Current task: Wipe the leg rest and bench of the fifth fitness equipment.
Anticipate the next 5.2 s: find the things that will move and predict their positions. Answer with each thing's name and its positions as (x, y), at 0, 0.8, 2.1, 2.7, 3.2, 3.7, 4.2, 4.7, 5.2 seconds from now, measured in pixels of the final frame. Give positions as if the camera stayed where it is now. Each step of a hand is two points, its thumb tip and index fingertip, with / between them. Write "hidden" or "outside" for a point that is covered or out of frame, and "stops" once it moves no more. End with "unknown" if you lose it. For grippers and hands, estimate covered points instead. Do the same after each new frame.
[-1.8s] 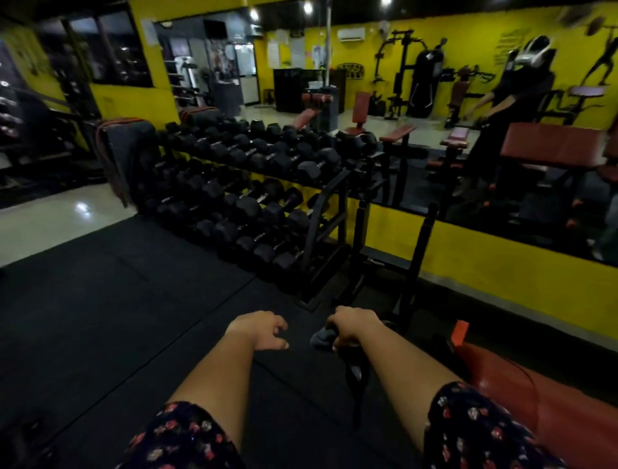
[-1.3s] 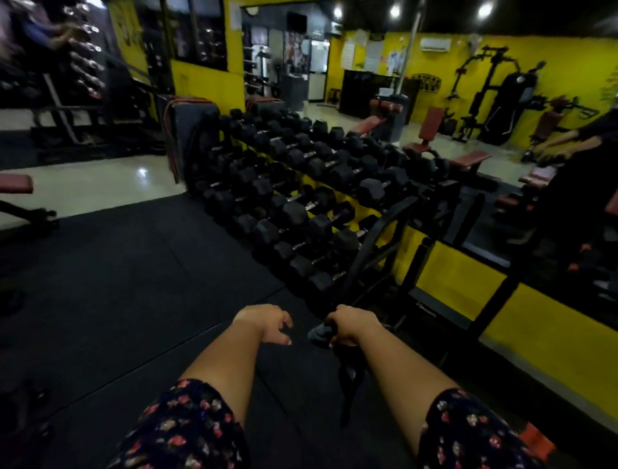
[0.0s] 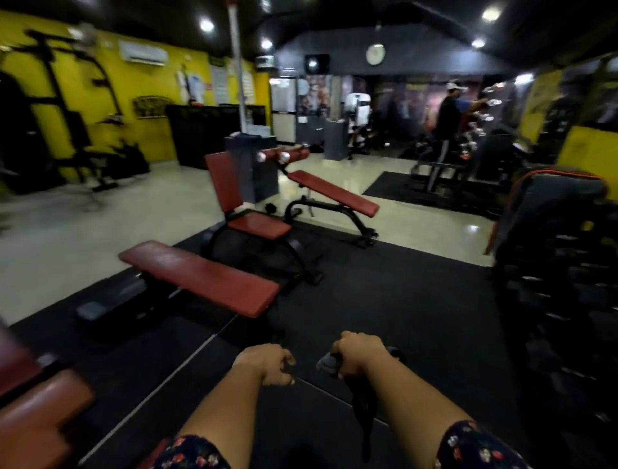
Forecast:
grey cleaning cloth: (346, 370) (120, 422) (86, 409) outside outside outside outside outside outside
left hand: (293, 383)/(293, 363) outside/(43, 457) outside outside outside outside outside outside outside
right hand: (339, 376)/(333, 352) (110, 432)/(98, 412) (75, 417)/(61, 410) outside outside outside outside outside outside

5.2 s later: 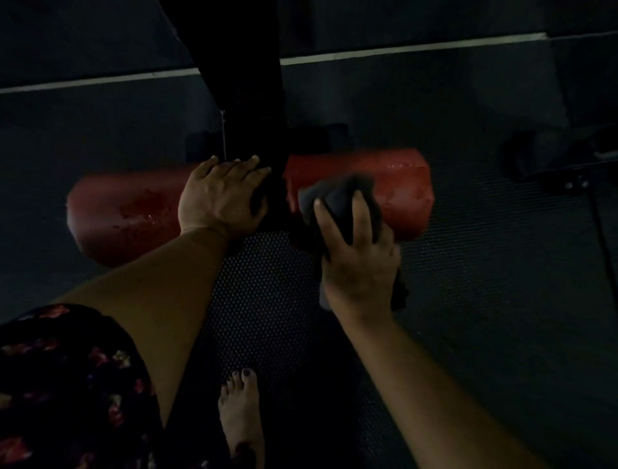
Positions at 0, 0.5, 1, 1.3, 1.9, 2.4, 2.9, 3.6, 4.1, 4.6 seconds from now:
grey cleaning cloth: (344, 218) (342, 169) (352, 134) (357, 129) (374, 166) (378, 177) (414, 222) (413, 148) (451, 214) (453, 222)
left hand: (264, 195)/(264, 165) (264, 194)/(262, 164) (267, 196)/(260, 169) (267, 190)/(257, 149) (267, 182)/(264, 144) (274, 179)/(259, 137) (294, 168)/(285, 128) (368, 197)/(360, 157) stops
right hand: (328, 247)/(326, 205) (336, 150)/(328, 121) (339, 151)/(350, 114) (339, 151)/(351, 109) (356, 196)/(365, 153) (343, 155)/(376, 114) (397, 237)/(410, 204) (398, 133)/(404, 111) (433, 219)/(457, 181) (440, 231)/(461, 198)

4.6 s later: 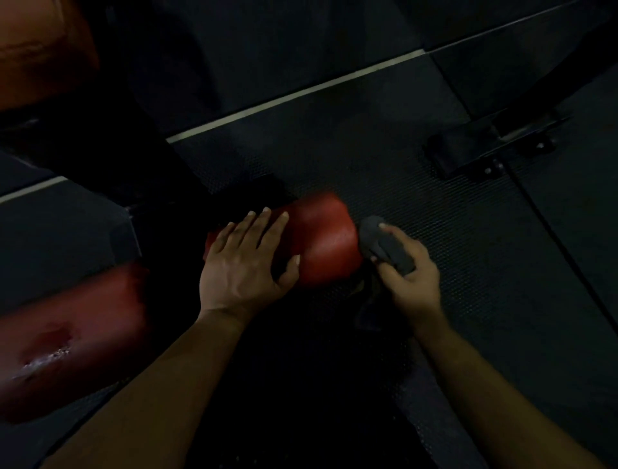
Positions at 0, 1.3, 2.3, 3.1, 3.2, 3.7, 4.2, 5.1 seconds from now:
grey cleaning cloth: (384, 251) (244, 211) (337, 304) (271, 319) (249, 300) (120, 265) (171, 350) (125, 390)
left hand: (291, 252)/(274, 214) (294, 260)/(296, 239) (282, 250)/(281, 216) (140, 300)/(138, 255) (29, 336)/outside outside outside outside
right hand: (377, 263)/(383, 227) (244, 195)/(204, 204) (330, 296)/(372, 276) (244, 343)/(223, 326) (228, 333)/(209, 316) (120, 271)/(52, 241) (173, 368)/(127, 370) (96, 420)/(98, 407)

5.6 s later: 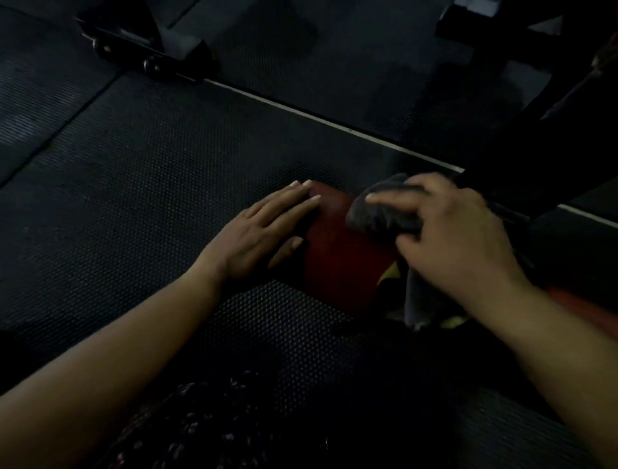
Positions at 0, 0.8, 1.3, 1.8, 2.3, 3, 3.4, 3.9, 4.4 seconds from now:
grey cleaning cloth: (401, 232) (335, 238) (367, 199) (365, 196) (457, 333) (308, 297) (430, 376) (462, 277) (456, 275)
left hand: (305, 229)/(310, 188) (262, 189)/(312, 206) (319, 242)/(327, 197) (328, 262)/(343, 220) (335, 243)/(354, 211) (365, 208)/(377, 201) (359, 216)/(378, 201) (390, 230)/(394, 205) (382, 233)/(382, 216)
right hand: (403, 229)/(371, 190) (299, 251)/(283, 231) (377, 196)/(328, 161) (347, 185)/(312, 155) (411, 367)/(411, 314) (302, 331)/(292, 285) (391, 379)/(367, 356) (437, 301)/(446, 240) (441, 281)/(452, 222)

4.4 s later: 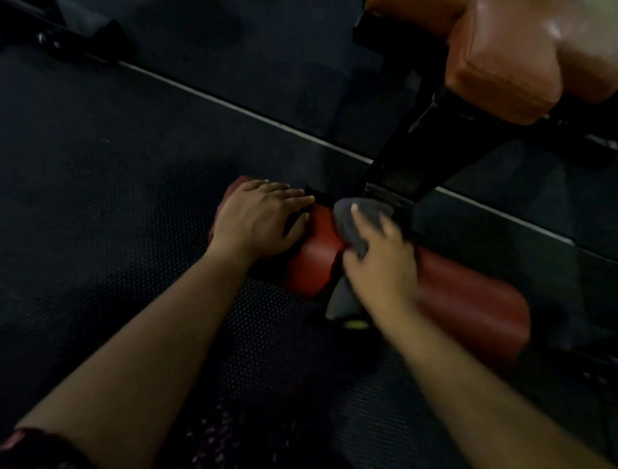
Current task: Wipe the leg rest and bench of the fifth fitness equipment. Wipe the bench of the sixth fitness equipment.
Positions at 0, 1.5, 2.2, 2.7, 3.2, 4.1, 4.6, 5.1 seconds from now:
grey cleaning cloth: (359, 247) hidden hidden hidden hidden hidden outside outside

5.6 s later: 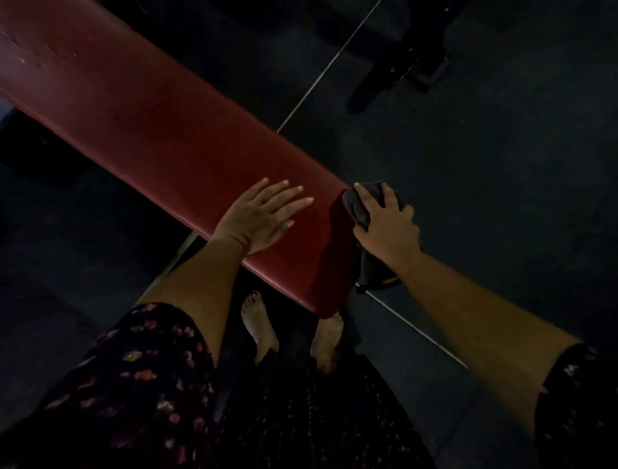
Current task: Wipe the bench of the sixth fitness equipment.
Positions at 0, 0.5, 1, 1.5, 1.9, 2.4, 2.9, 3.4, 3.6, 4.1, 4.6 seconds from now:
grey cleaning cloth: (373, 222) (349, 275) (345, 278) (378, 211) (287, 317) (376, 207) (305, 251) (272, 269) (347, 192) (256, 266) (301, 199)
left hand: (289, 219)/(305, 194) (286, 211)/(298, 190) (286, 210)/(299, 189) (286, 210)/(298, 188) (285, 212)/(298, 191) (205, 195)/(210, 176) (212, 195)/(211, 175) (212, 197)/(213, 177) (211, 196)/(212, 176) (212, 197)/(213, 177) (180, 187)/(166, 156)
right hand: (354, 226)/(360, 182) (324, 302)/(327, 254) (342, 301)/(325, 270) (354, 232)/(355, 190) (277, 356)/(260, 319) (371, 196)/(371, 161) (285, 284)/(287, 236) (263, 271)/(258, 235) (345, 180)/(352, 151) (234, 303)/(233, 259) (292, 186)/(290, 154)

